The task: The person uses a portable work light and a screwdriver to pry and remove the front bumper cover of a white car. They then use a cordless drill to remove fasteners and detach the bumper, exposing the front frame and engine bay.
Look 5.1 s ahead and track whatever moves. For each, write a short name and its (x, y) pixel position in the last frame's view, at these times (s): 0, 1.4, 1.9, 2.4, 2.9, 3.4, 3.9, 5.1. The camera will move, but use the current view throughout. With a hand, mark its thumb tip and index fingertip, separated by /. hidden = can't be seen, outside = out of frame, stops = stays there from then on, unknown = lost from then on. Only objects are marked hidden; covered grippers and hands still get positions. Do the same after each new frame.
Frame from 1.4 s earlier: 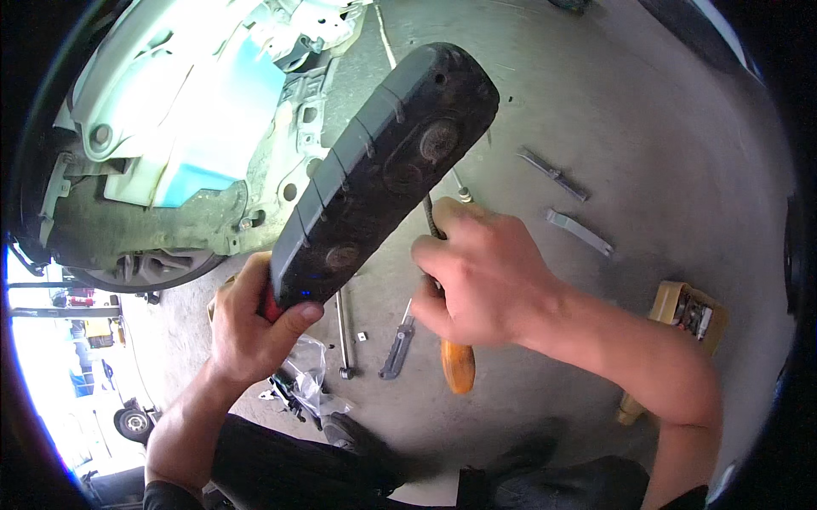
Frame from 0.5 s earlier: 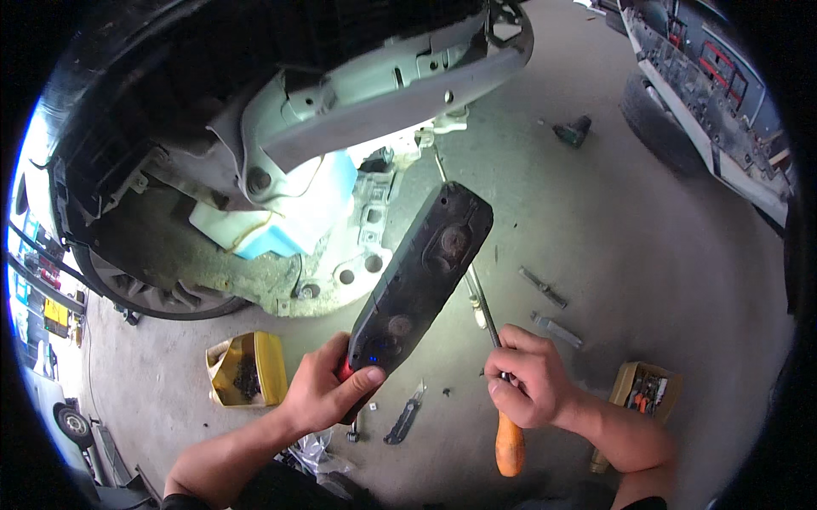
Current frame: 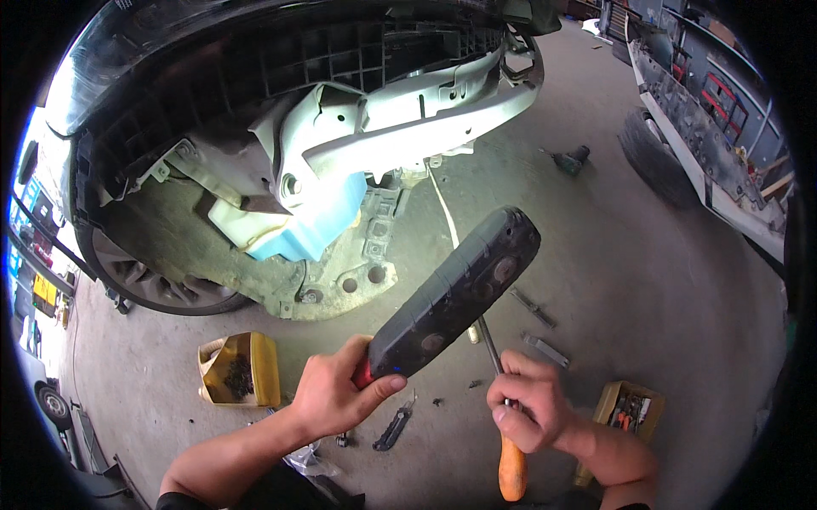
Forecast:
black and red portable work light: (444, 300) (472, 335) (470, 354) (471, 357) (478, 363) (482, 375) (476, 371) (472, 367)
long orange-handled screwdriver: (492, 351) (503, 272) (524, 260) (527, 246) (535, 261) (536, 247) (529, 256) (485, 284)
left hand: (405, 385)/(370, 363) (411, 421)/(382, 380) (409, 434)/(381, 384) (407, 438)/(378, 389) (406, 445)/(376, 395) (415, 448)/(388, 402) (403, 451)/(377, 399) (403, 446)/(375, 398)
right hand: (501, 412)/(504, 407) (534, 315)/(520, 288) (575, 277)/(544, 257) (513, 247)/(510, 262) (539, 284)/(543, 288) (556, 246)/(565, 258) (518, 267)/(527, 271) (498, 313)/(491, 290)

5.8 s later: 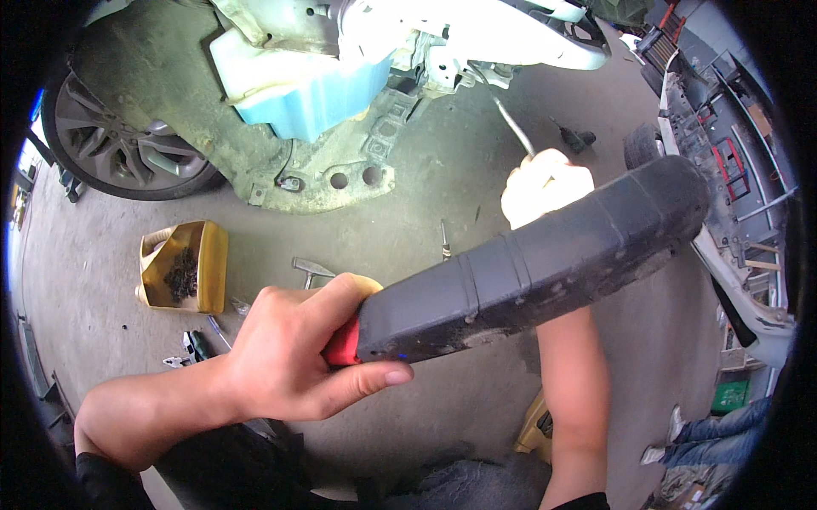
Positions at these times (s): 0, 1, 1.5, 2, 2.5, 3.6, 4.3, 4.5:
black and red portable work light: (521, 270) (532, 311) (517, 293) (516, 290) (520, 293) (520, 300) stops
long orange-handled screwdriver: (531, 156) (530, 160) (517, 179) (520, 205) (525, 206) (559, 221) (565, 222) (560, 218)
left hand: (406, 380)/(376, 304) (411, 406)/(382, 330) (402, 397)/(377, 323) (401, 396)/(374, 322) (404, 396)/(373, 323) (412, 397)/(388, 327) stops
right hand: (534, 171)/(526, 185) (537, 174)/(532, 181) (517, 215)/(510, 204) (523, 219)/(513, 194) (525, 232)/(521, 203) (563, 237)/(558, 206) (566, 239)/(567, 210) (548, 244)/(544, 214)

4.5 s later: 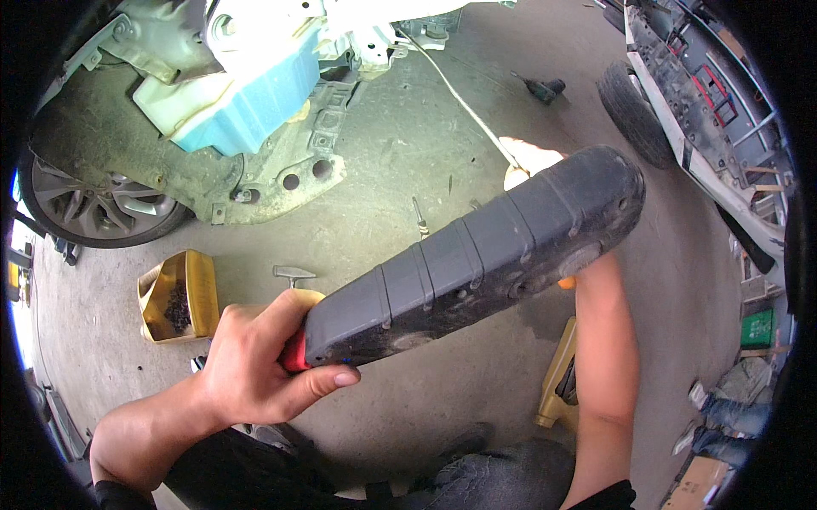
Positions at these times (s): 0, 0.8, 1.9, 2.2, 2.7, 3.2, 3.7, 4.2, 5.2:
black and red portable work light: (465, 263) (465, 258) (418, 112) (427, 89) (470, 78) (480, 75) (482, 88) (479, 85) (481, 98)
long orange-handled screwdriver: (512, 162) (484, 142) (474, 147) (506, 146) (517, 117) (526, 112) (519, 123) (514, 123) (473, 152)
left hand: (358, 384)/(323, 314) (357, 383)/(322, 312) (410, 176)/(368, 187) (413, 140)/(381, 115) (452, 115)/(434, 99) (473, 111)/(454, 104) (478, 124)/(454, 119) (476, 123)/(453, 117) (471, 133)/(453, 126)
right hand: (505, 193)/(493, 162) (491, 189)/(491, 152) (507, 158)/(491, 167) (535, 173)/(527, 154) (555, 154)/(543, 138) (571, 152)/(559, 137) (560, 160)/(550, 143) (552, 151)/(542, 137) (503, 186)/(503, 173)

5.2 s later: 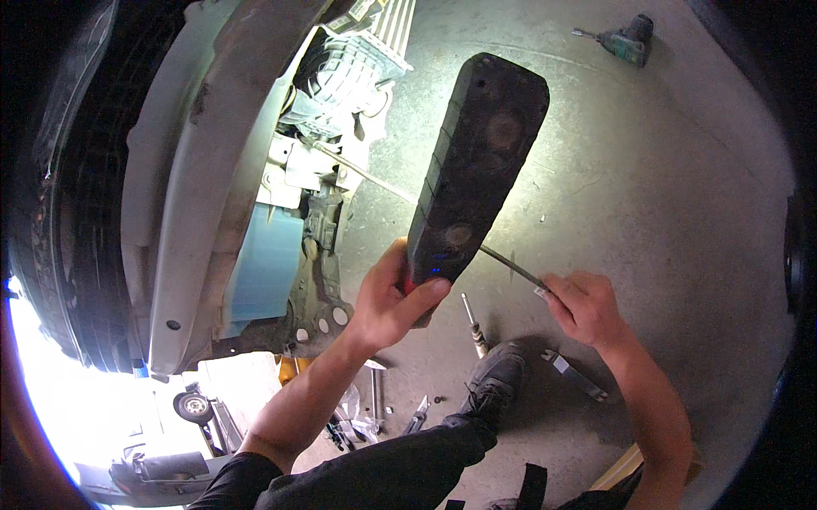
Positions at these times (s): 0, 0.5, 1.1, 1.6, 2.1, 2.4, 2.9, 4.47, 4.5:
black and red portable work light: (472, 185) (446, 158) (502, 191) (518, 292) (503, 305) (499, 324) (463, 328) (482, 243) (493, 231)
long orange-handled screwdriver: (498, 256) (482, 252) (512, 290) (640, 399) (741, 428) stops
socket driver with taped handle: (475, 329) (475, 329) (475, 329) (475, 329) (475, 329) (475, 329) (475, 329) (695, 177) (713, 149)
left hand: (444, 284)/(431, 264) (433, 235)/(424, 214) (461, 294)/(452, 266) (478, 382)/(481, 348) (469, 387)/(469, 361) (471, 401)/(471, 376) (443, 403)/(439, 386) (453, 292)/(447, 268) (461, 279)/(456, 259)
right hand: (550, 298)/(547, 280) (547, 304)/(544, 286) (579, 339)/(579, 322) (655, 432)/(659, 422) (737, 415)/(755, 395) (588, 249)/(598, 223) (585, 283)/(592, 276) (697, 199)/(710, 202) (706, 184)/(718, 191)

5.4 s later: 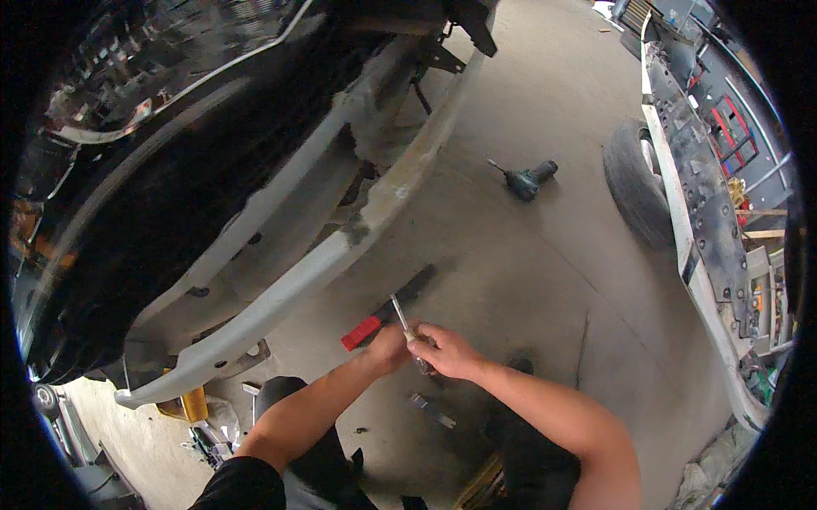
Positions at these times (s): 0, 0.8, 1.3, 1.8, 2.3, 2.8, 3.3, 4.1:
socket driver with taped handle: (410, 334) (509, 348) (504, 349) (496, 344) (488, 351) (525, 333) (560, 151) (388, 114)
small metal socket: (456, 360) (456, 360) (450, 344) (443, 327) (451, 340) (484, 325) (563, 82) hidden
left hand: (415, 320)/(428, 329) (426, 345)/(422, 335) (444, 373)/(445, 370) (436, 321)/(443, 332) (449, 336)/(445, 339) (467, 327)/(466, 319) (189, 264)/(190, 246) (270, 260)/(263, 258)
right hand: (411, 345)/(416, 343) (508, 356)/(513, 361) (493, 364)/(500, 362) (497, 357)/(500, 347) (496, 361)/(498, 350) (514, 351)/(514, 333) (537, 220)/(547, 180) (415, 144)/(421, 109)

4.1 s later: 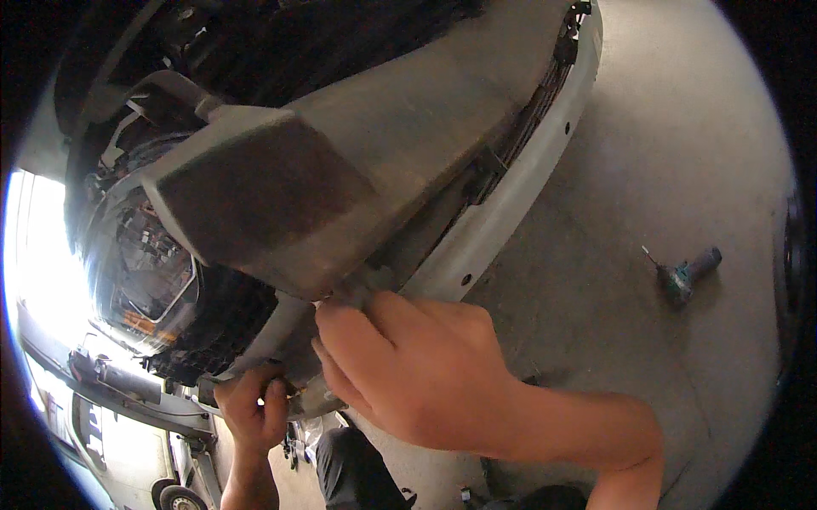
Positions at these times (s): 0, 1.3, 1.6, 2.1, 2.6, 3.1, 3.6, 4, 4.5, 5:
socket driver with taped handle: (357, 287) (390, 288) (408, 245) (437, 219) (395, 248) (418, 242) (414, 243) (419, 261) (393, 258) (402, 278)
left hand: (276, 381)/(278, 374) (336, 386)/(327, 384) (306, 388)/(303, 374) (272, 413)/(259, 391) (270, 403)/(258, 376) (252, 401)/(237, 383) (235, 397)/(237, 380) (236, 406)/(235, 386) (236, 410)/(235, 390) (241, 411)/(236, 392)
right hand: (346, 348)/(340, 315) (389, 313)/(417, 295) (402, 267)/(439, 272) (426, 253)/(466, 227) (392, 249)/(413, 261) (444, 232)/(437, 250) (442, 263)/(447, 246) (432, 283)/(446, 253) (412, 277)/(435, 236) (421, 285)/(436, 266)

